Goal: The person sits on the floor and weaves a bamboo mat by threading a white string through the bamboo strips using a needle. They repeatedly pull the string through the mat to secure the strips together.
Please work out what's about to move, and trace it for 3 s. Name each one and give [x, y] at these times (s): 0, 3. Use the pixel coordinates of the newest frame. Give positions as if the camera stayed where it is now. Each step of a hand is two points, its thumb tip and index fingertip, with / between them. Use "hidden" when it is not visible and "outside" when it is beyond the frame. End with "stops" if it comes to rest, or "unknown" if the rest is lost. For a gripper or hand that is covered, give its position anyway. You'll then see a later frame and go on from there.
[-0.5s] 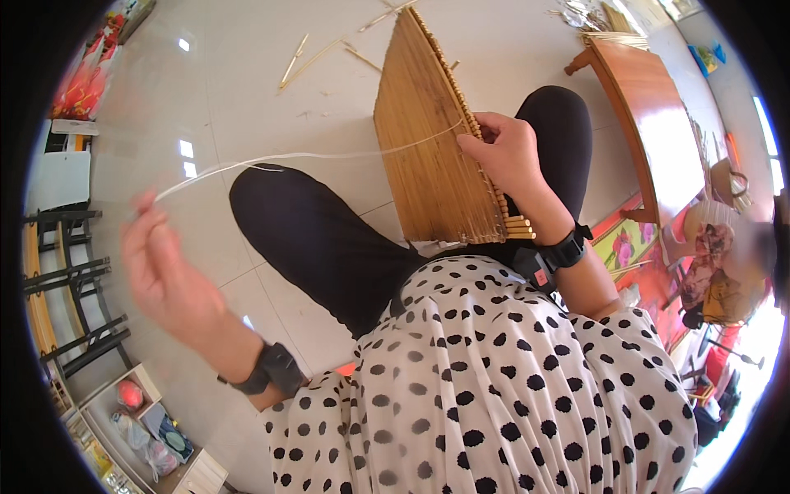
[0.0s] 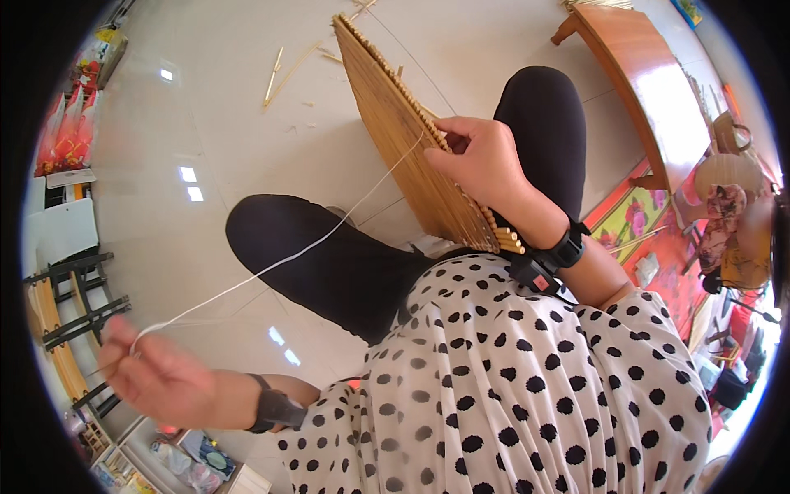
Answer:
needle with white string: [123, 356] [352, 260]
left hand: [124, 347]/[121, 325] [175, 300]/[181, 279]
right hand: [432, 153]/[435, 127] [445, 168]/[446, 135]

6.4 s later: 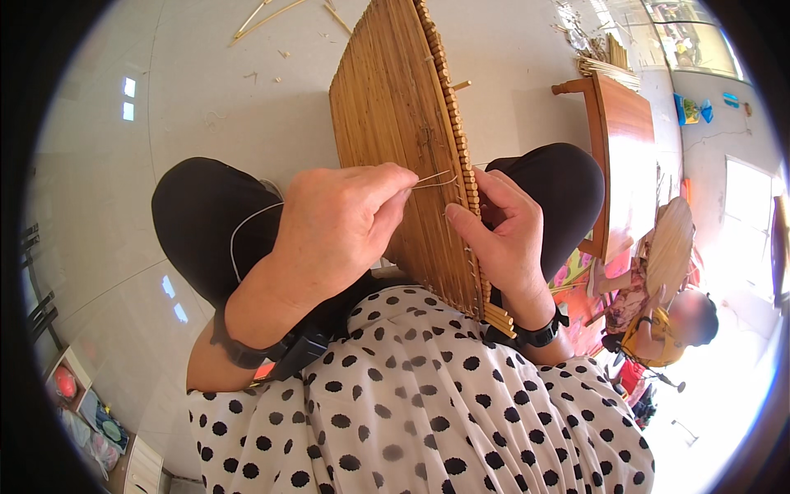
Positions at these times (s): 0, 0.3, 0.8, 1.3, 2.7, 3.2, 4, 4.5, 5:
bamboo stick mat: [407, 142] [407, 143] [407, 144] [406, 142] [394, 120] [374, 119] [376, 108] [347, 99] [275, 68]
needle with white string: [430, 178] [429, 179] [428, 180] [428, 180] [345, 184] [329, 194] [366, 167] hidden hidden
left hand: [402, 193]/[403, 188] [396, 193]/[403, 184] [400, 197]/[401, 190] [398, 196]/[400, 191] [319, 194]/[330, 184] [319, 195]/[320, 184] [350, 175]/[335, 132] [365, 215]/[332, 145] outside
right hand: [449, 211]/[456, 169] [450, 211]/[453, 171] [449, 212]/[453, 172] [448, 212]/[449, 182] [390, 243]/[391, 176] [370, 249]/[372, 176] [377, 230]/[377, 166] [357, 98]/[358, 75] [490, 59]/[501, 24]

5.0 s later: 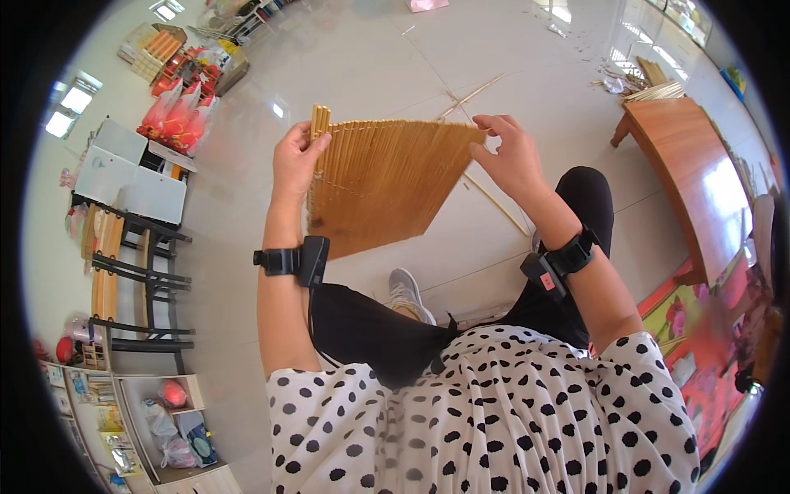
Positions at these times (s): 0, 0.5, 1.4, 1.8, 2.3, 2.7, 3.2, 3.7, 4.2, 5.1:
bamboo stick mat: [383, 179] [399, 210] [469, 225] [467, 220] [480, 234] [474, 233] [463, 238] [461, 239] [466, 233] [466, 229]
needle with white string: hidden hidden hidden hidden [433, 168] [212, 244] [433, 197] [457, 198] stops
left hand: [327, 136]/[324, 125] [362, 127]/[366, 107] [483, 200]/[480, 194] [476, 196]/[475, 195] [442, 179]/[450, 180] [214, 255]/[220, 247] [428, 206]/[430, 206] [456, 201]/[461, 208] [447, 200]/[450, 197] [443, 201]/[440, 200]
right hand: [472, 146]/[474, 124] [451, 198]/[462, 192] [488, 192]/[503, 209] [488, 190]/[502, 207] [496, 185]/[512, 204] [505, 189]/[518, 207] [482, 194]/[500, 211] [474, 193]/[487, 207] [476, 194]/[490, 201] [483, 208]/[492, 208]

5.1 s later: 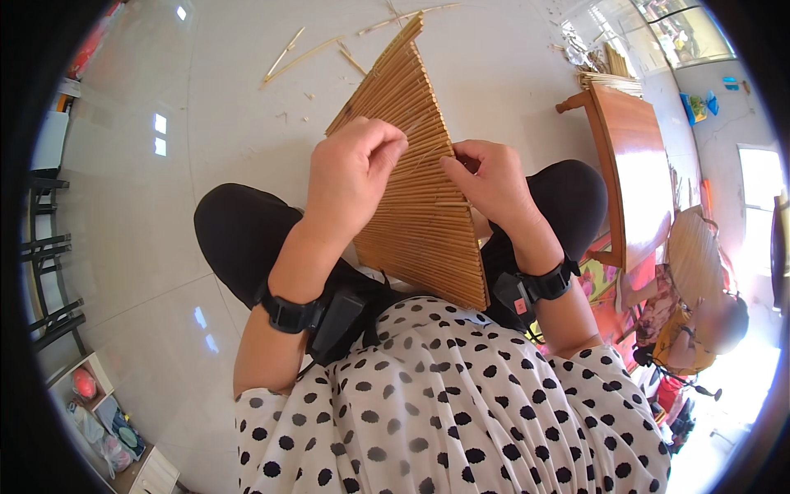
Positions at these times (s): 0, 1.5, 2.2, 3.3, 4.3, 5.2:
bamboo stick mat: [413, 183] [409, 154] [392, 170] [383, 138] [382, 154] [471, 95]
needle with white string: [415, 141] [434, 154] [393, 164] [375, 156] hidden hidden
left hand: [399, 145]/[396, 143] [416, 166]/[418, 162] [371, 179]/[379, 168] [364, 160]/[366, 156] [328, 92]/[354, 65] [391, 151]/[386, 155]
right hand: [445, 161]/[451, 161] [449, 162]/[455, 162] [412, 169]/[416, 155] [390, 165]/[396, 156] [392, 159]/[395, 159] [415, 118]/[411, 140]

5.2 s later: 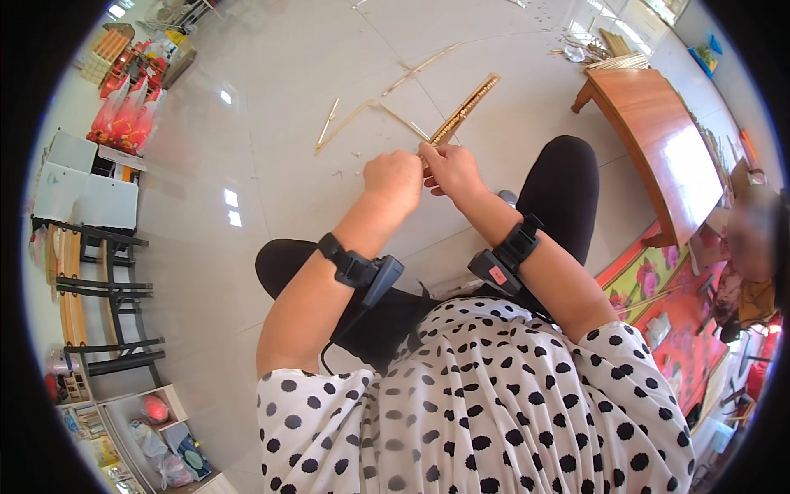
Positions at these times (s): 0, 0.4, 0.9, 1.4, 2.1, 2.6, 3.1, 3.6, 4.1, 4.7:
bamboo stick mat: [454, 120] [452, 169] [459, 190] [459, 199] [441, 197] [440, 184] [434, 177] [437, 187] stops
needle with white string: hidden [454, 156] [474, 181] [438, 167] [269, 171] [457, 191] [446, 167] [451, 186] [450, 191] [446, 191]
left hand: [405, 178]/[404, 182] [460, 216]/[451, 207] [471, 182]/[469, 180] [411, 154]/[425, 157] [279, 192]/[273, 181] [452, 195]/[449, 192] [443, 183]/[449, 190] [434, 200]/[438, 192] [436, 208]/[438, 198] [426, 206]/[430, 198]
right hand: [418, 149]/[423, 168] [460, 178]/[477, 187] [471, 198]/[489, 206] [473, 195]/[491, 207] [462, 202]/[483, 210] [461, 207]/[480, 212] [459, 205]/[476, 207] [465, 207]/[480, 207] [464, 207]/[475, 205] [459, 209]/[469, 204]

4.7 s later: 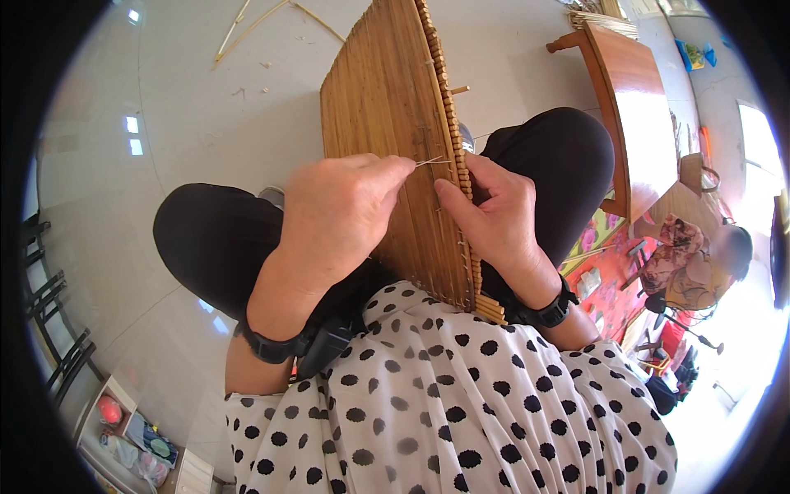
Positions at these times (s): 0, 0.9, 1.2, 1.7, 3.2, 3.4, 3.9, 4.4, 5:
bamboo stick mat: [401, 142] [346, 144] [326, 116] [313, 119] [202, 105] [195, 74] [259, 155] [361, 172] [387, 157]
needle with white string: [428, 162] [328, 176] [305, 192] [308, 193] hidden hidden hidden hidden [452, 113]
left hand: [392, 182]/[401, 170] [303, 189]/[310, 178] [282, 204]/[286, 193] [296, 196]/[294, 188] [135, 106]/[122, 88] unknown
right hand: [439, 185]/[452, 177] [362, 206]/[362, 161] [340, 223]/[338, 170] [333, 226]/[328, 171] [411, 57]/[418, 24] [457, 31]/outside [388, 144]/[401, 109] [423, 113]/[451, 126] [452, 119]/[467, 135]

